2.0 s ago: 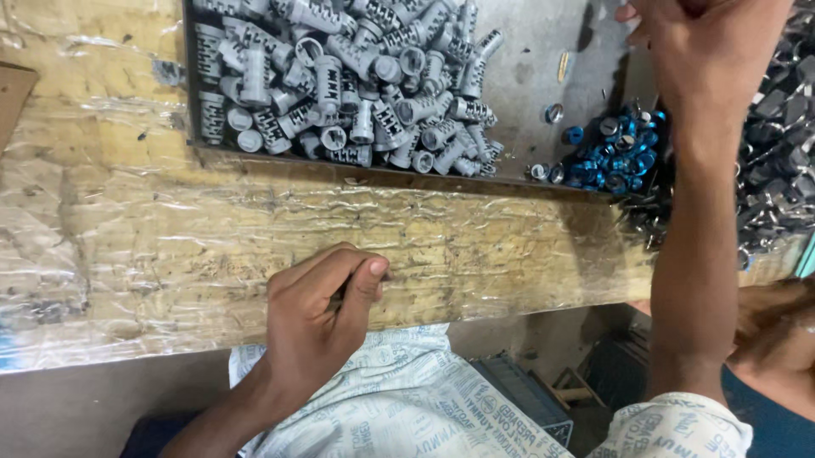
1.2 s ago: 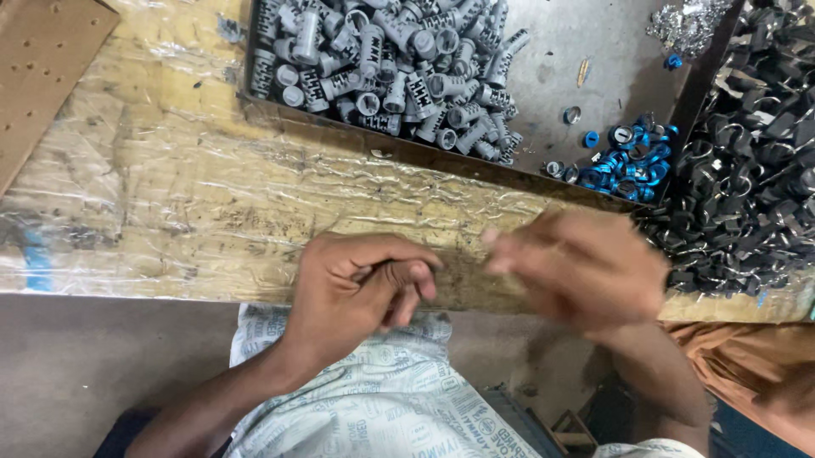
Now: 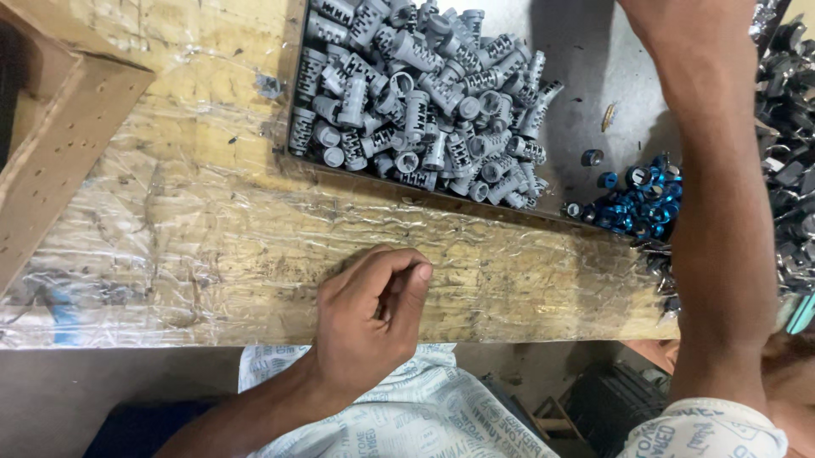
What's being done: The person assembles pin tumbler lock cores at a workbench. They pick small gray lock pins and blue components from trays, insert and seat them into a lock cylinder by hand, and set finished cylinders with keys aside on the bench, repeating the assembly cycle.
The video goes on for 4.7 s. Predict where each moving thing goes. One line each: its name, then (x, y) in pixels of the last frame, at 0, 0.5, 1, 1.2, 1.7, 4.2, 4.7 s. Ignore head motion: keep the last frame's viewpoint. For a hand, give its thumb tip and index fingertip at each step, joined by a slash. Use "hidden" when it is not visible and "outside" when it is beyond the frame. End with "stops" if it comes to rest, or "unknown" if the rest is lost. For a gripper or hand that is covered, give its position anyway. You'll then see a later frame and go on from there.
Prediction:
tiny silver metal lock piece: hidden hidden hidden (615, 201) (485, 334) hidden hidden
left hand: (427, 267)/(420, 266) (426, 273)/(420, 274) (414, 261)/(409, 261) (421, 268)/(418, 274) (473, 335)/(473, 340) (419, 271)/(419, 272) (417, 267)/(418, 270)

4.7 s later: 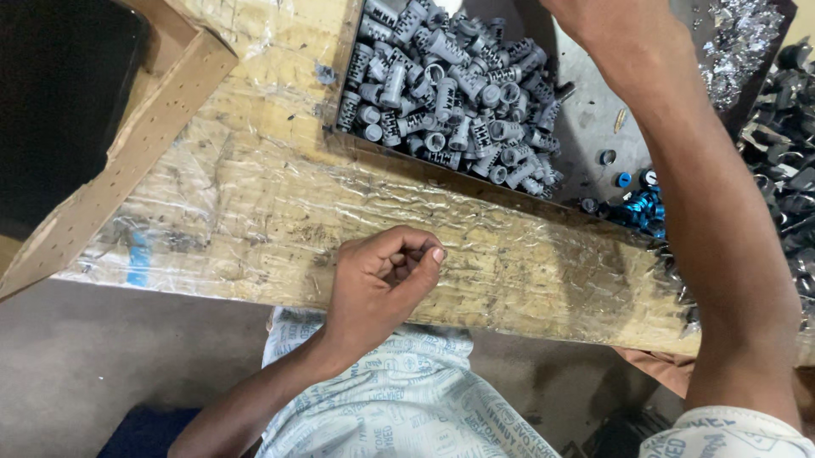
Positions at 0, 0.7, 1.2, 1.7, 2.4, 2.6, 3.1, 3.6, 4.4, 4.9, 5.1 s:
gray lock cylinder core: (550, 181) (550, 181) (550, 181) (550, 181) (557, 178) (560, 175) (598, 177) (513, 336) (510, 343) (425, 258) (425, 261)
tiny silver metal lock piece: hidden (468, 269) (478, 309) (475, 320) hidden hidden hidden (501, 332) hidden hidden hidden
left hand: (438, 257)/(439, 261) (451, 270)/(466, 265) (460, 305)/(480, 302) (471, 326)/(480, 321) (442, 273)/(442, 275) (437, 269)/(441, 271) (440, 269)/(448, 275) (492, 319)/(497, 328) (522, 367)/(518, 332) (418, 257)/(421, 248) (419, 259)/(420, 251)

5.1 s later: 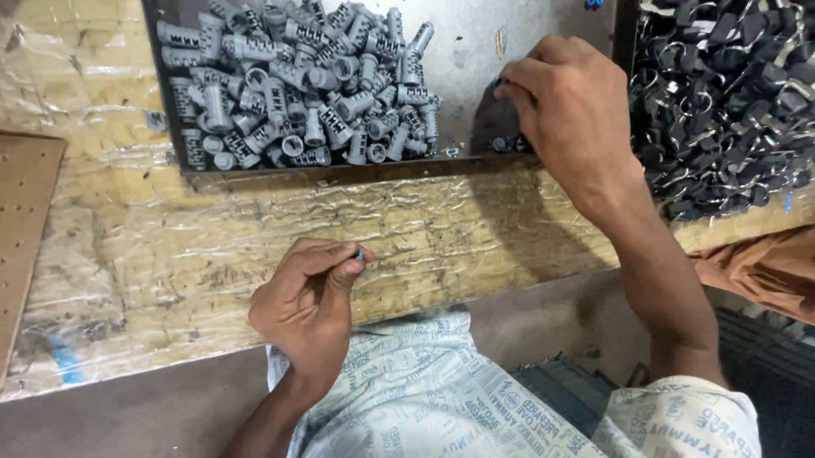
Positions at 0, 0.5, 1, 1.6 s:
gray lock cylinder core: (358, 256) (363, 254) (441, 296) (458, 333)
blue metal lock cap: (499, 87) (471, 184) (441, 289) (453, 328)
left hand: (355, 256)/(351, 248) (364, 258)/(360, 252) (427, 297)/(423, 289) (453, 344)/(457, 335)
right hand: (507, 89)/(514, 79) (513, 94)/(513, 77) (446, 302)/(454, 289) (446, 337)/(471, 326)

